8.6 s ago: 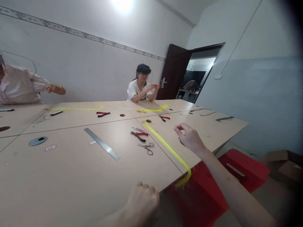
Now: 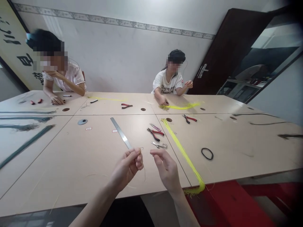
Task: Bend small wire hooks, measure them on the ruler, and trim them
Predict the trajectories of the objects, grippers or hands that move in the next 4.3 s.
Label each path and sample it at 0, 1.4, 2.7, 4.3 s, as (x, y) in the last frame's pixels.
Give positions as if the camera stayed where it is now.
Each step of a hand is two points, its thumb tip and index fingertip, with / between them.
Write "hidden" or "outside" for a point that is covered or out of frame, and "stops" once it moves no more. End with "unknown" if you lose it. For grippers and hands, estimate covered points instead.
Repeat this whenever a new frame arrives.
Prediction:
small wire hook with thin yellow line: (142, 149) (114, 122) (115, 123) (109, 123)
left hand: (140, 148)/(139, 156) (115, 125)/(114, 128) (115, 126)/(116, 130) (106, 128)/(106, 134)
right hand: (154, 155)/(150, 154) (119, 118)/(115, 117) (117, 123)/(114, 125) (151, 136)/(152, 133)

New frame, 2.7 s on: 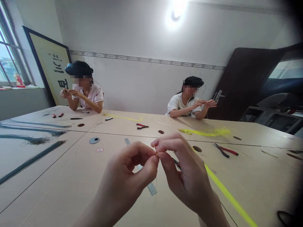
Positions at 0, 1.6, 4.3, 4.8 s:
left hand: (156, 156)/(159, 164) (144, 160)/(146, 173) unknown
right hand: (160, 151)/(157, 155) (180, 172)/(181, 166) (180, 158)/(172, 150) (179, 160)/(169, 150)

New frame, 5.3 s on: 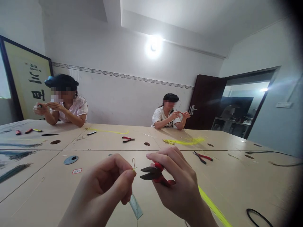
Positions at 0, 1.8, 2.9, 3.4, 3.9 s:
small wire hook with thin yellow line: hidden (138, 171) (132, 165) (133, 166) (137, 165)

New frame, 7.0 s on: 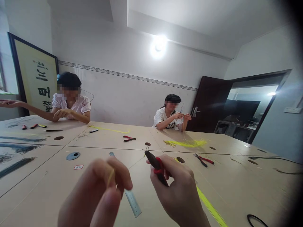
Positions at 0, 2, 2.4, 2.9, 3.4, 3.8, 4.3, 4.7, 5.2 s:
small wire hook with thin yellow line: (146, 150) (131, 153) (119, 143) (100, 137) (114, 142) (135, 158) (136, 157) (136, 156) (132, 161)
pliers with red and black handles: (157, 166) (149, 149) (141, 162) (137, 170) (141, 176) stops
left hand: (121, 185)/(114, 199) (129, 157)/(126, 164) (119, 149)/(117, 158) (100, 141)/(99, 151) (112, 148)/(112, 157) (128, 168)/(131, 174) unknown
right hand: (156, 169)/(151, 173) (145, 153)/(147, 154) (141, 166)/(143, 164) (136, 170)/(139, 169) (131, 148)/(128, 150) (141, 170)/(137, 162) (170, 136)/(163, 131) (137, 166)/(131, 160) (139, 164)/(135, 167)

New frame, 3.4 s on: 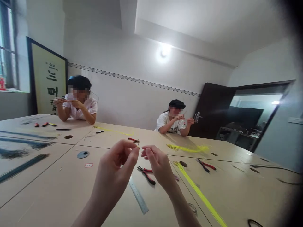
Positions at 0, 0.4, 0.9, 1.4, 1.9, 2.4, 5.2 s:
small wire hook with thin yellow line: (139, 143) (156, 157) (155, 156) (154, 156) (151, 159) hidden hidden
left hand: (137, 148)/(138, 155) (150, 164)/(153, 169) unknown
right hand: (145, 149)/(141, 151) (163, 166)/(159, 160) (181, 141)/(173, 135) (157, 163)/(151, 159) (157, 162)/(154, 165) (157, 161)/(153, 166) unknown

